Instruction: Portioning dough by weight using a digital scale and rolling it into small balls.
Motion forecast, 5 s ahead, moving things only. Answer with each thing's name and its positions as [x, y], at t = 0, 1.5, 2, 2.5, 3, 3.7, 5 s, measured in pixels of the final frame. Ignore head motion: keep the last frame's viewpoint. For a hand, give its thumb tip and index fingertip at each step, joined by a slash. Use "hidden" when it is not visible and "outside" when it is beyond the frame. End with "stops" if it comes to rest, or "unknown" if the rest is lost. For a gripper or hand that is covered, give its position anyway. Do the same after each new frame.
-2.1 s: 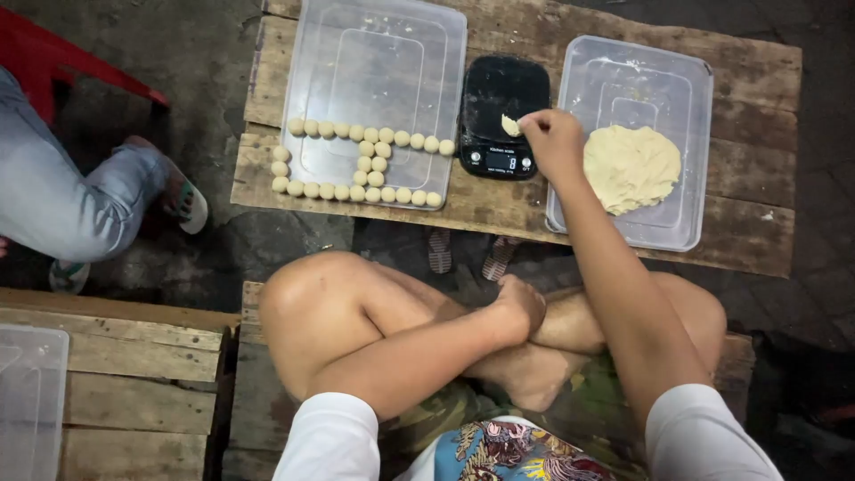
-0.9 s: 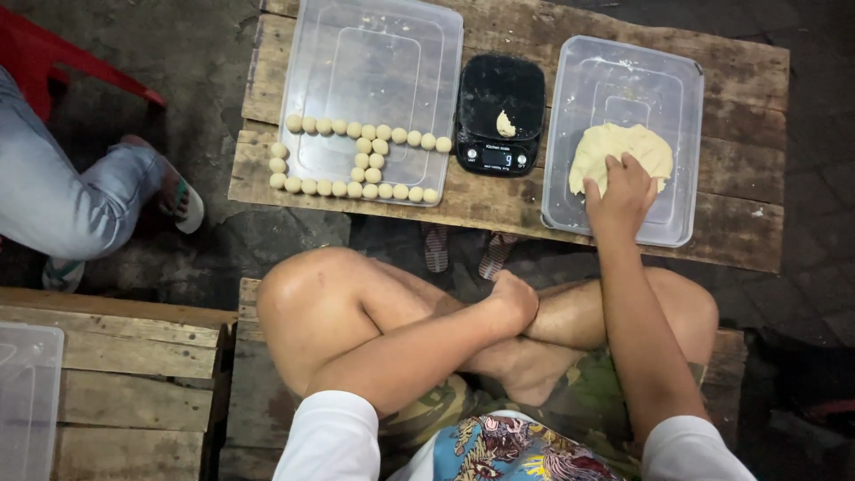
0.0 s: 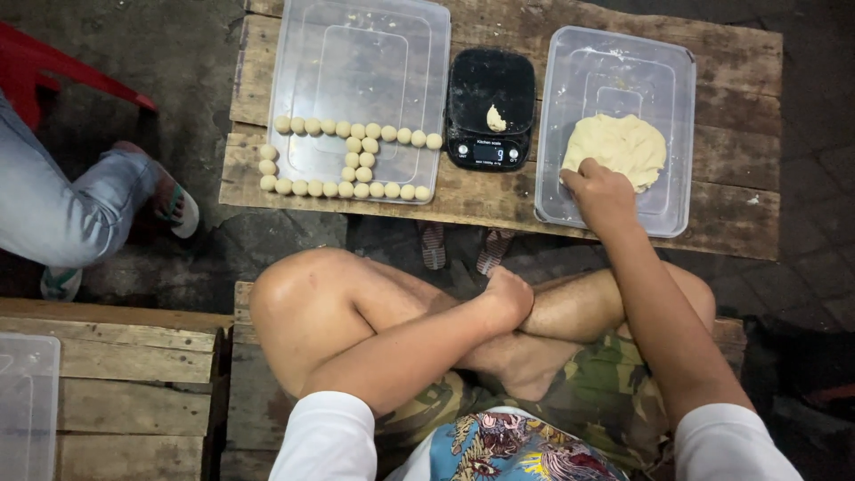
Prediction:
small dough piece rolled into a ball: [496, 119] [496, 119] [496, 119] [496, 119] [495, 107] [536, 224] hidden
left hand: [519, 300]/[514, 292] [527, 305]/[521, 295] [520, 294]/[514, 290] [533, 290]/[548, 284] [530, 281]/[524, 282] [554, 239]/[549, 202] [476, 211]/[527, 195]
right hand: [571, 181]/[565, 177] [560, 124]/[554, 114] [602, 164]/[606, 154] [500, 152]/[511, 129] [495, 119]/[501, 110] [540, 221]/[530, 225] [496, 330]/[527, 221]

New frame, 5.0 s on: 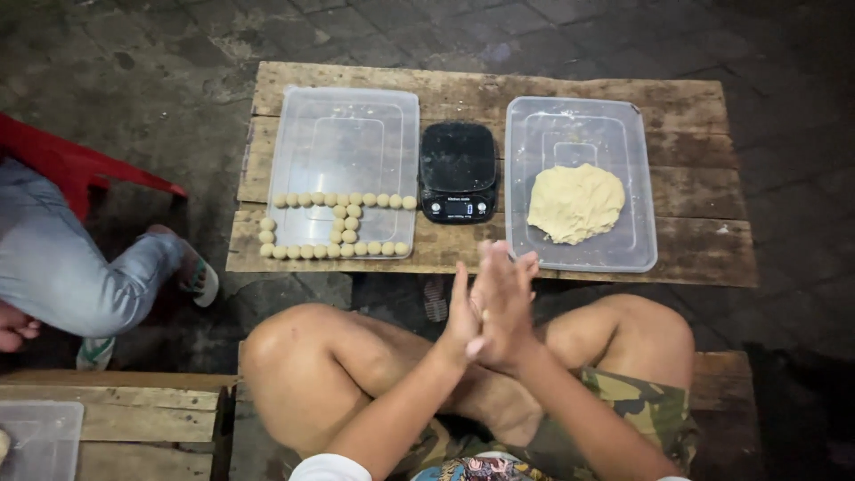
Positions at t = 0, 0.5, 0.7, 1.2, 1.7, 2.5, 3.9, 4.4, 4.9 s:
left hand: [457, 259]/[504, 243] [488, 291]/[497, 274] [462, 386]/[467, 293] [447, 271]/[504, 252] [461, 382]/[475, 289] [482, 271]/[516, 250] [500, 274]/[502, 239] [509, 278]/[517, 254] [492, 284]/[504, 255]
right hand: [468, 358]/[485, 257] [479, 284]/[512, 238] [482, 341]/[505, 249] [481, 341]/[507, 245] [475, 358]/[505, 267] [505, 326]/[528, 261] [505, 261]/[495, 261] [493, 313]/[511, 265] [475, 348]/[499, 280]

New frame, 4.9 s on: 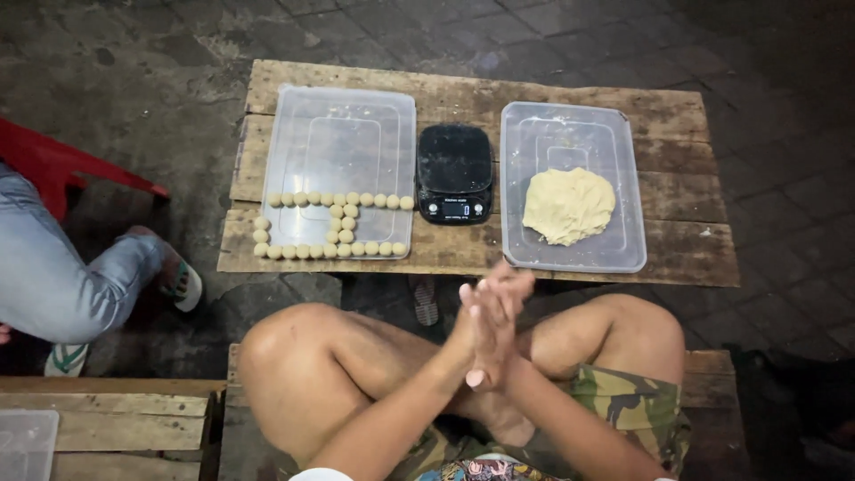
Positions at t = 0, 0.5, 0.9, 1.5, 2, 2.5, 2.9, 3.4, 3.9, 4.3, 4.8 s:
left hand: [488, 283]/[500, 255] [512, 288]/[513, 255] [507, 284]/[514, 250] [514, 295]/[519, 261] [493, 305]/[509, 259] [492, 343]/[504, 269] [496, 273]/[514, 258] [470, 287]/[507, 255] [500, 273]/[525, 266] [508, 274]/[525, 266] [488, 272]/[516, 270]
right hand: [471, 348]/[494, 279] [500, 331]/[522, 263] [484, 334]/[521, 259] [502, 316]/[518, 262] [506, 283]/[520, 246] [495, 333]/[509, 262] [479, 349]/[506, 261] [487, 357]/[495, 278] [499, 332]/[522, 251] [497, 322]/[526, 247] [464, 346]/[461, 279]

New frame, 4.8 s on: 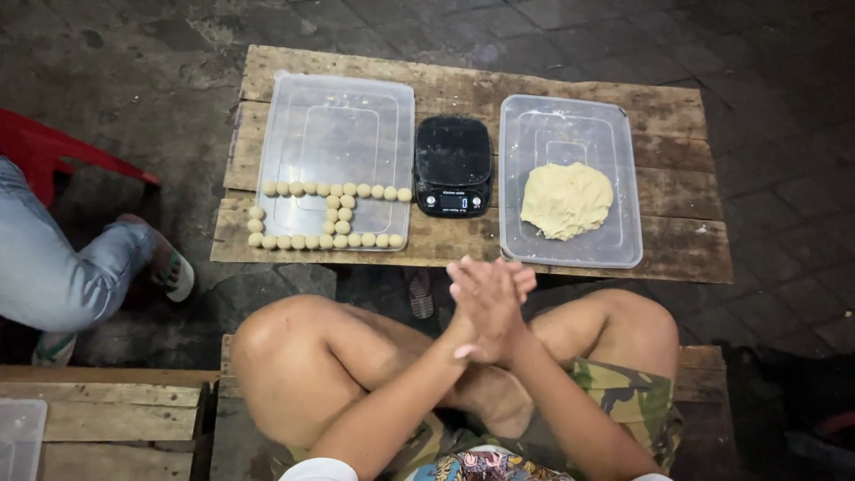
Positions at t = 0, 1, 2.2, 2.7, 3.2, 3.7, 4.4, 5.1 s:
small dough piece rolled into a ball: hidden hidden [460, 276] [470, 279] [479, 290] [486, 274] [486, 281] [426, 252]
left hand: [485, 266]/[513, 265] [459, 322]/[466, 283] [456, 258]/[466, 262] [455, 262]/[477, 269] [464, 264]/[482, 279] [499, 277]/[494, 266] [489, 286]/[486, 276] [436, 257]/[436, 243]
right hand: [461, 341]/[458, 274] [484, 302]/[489, 251] [513, 261]/[514, 266] [469, 290]/[478, 260] [476, 298]/[472, 278] [490, 279]/[488, 269] [498, 292]/[505, 269] [527, 281]/[534, 260]

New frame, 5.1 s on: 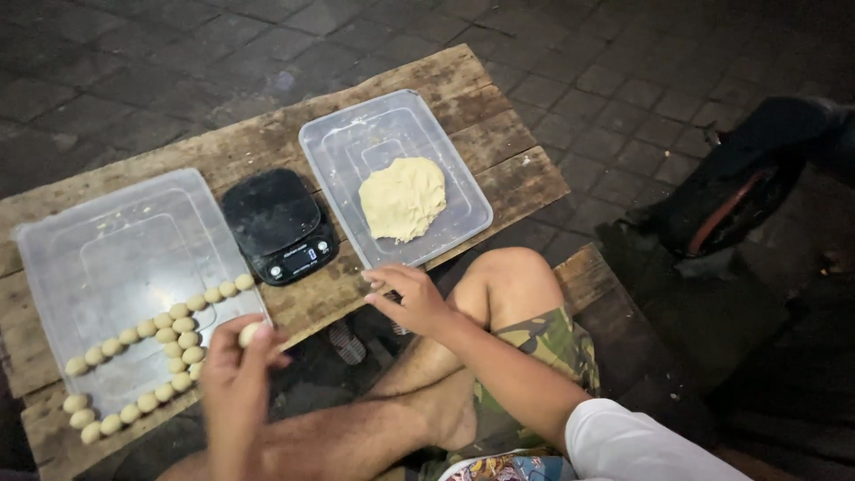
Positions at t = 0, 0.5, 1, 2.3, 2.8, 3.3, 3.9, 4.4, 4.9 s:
small dough piece rolled into a ball: [251, 334] [27, 415] [37, 413] hidden hidden hidden hidden [65, 386] [65, 386]
left hand: [264, 333]/[259, 318] [60, 413]/[32, 409] [60, 414]/[44, 409] [72, 402]/[53, 412] [68, 400]/[49, 411] [59, 408]/[48, 419] [59, 395]/[41, 407] [271, 300]/[260, 306] [401, 278]/[397, 274]
right hand: [373, 298]/[367, 276] [359, 312]/[356, 298] [349, 318]/[344, 304] [345, 321]/[340, 307] [343, 324]/[338, 309] [359, 301]/[354, 288] [454, 232]/[454, 221] [405, 246]/[431, 229] [403, 237]/[433, 234]

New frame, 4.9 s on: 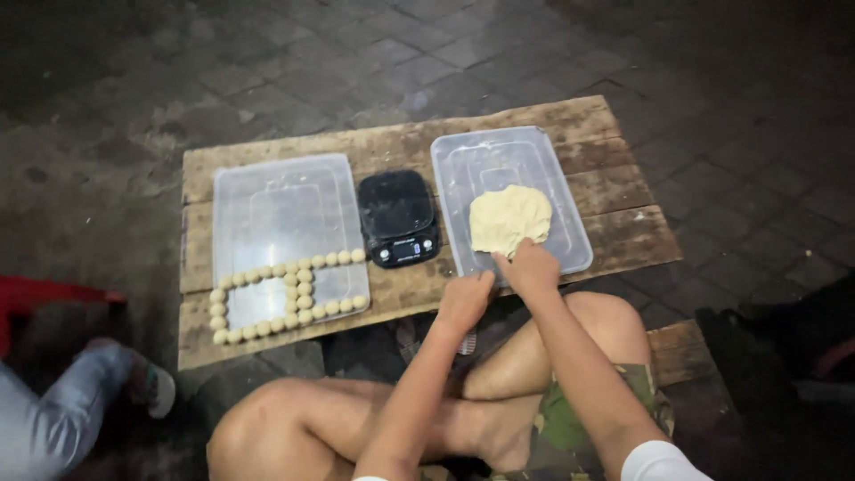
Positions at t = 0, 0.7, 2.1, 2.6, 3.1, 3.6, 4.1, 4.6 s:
small dough piece: hidden hidden hidden [508, 248] [502, 239] [468, 243] [384, 214] [388, 211]
left hand: [485, 289]/[483, 284] [482, 284]/[481, 279] [478, 273]/[479, 272] [480, 272]/[479, 271] [488, 301]/[485, 284] [466, 381]/[462, 371] [480, 376]/[475, 360] [479, 377]/[473, 356]
right hand: [498, 251]/[527, 256] [502, 251]/[523, 252] [498, 255]/[504, 241] [507, 246]/[512, 240] [511, 236]/[515, 227] [462, 249]/[467, 236] [390, 212]/[382, 209] [431, 204]/[432, 196]

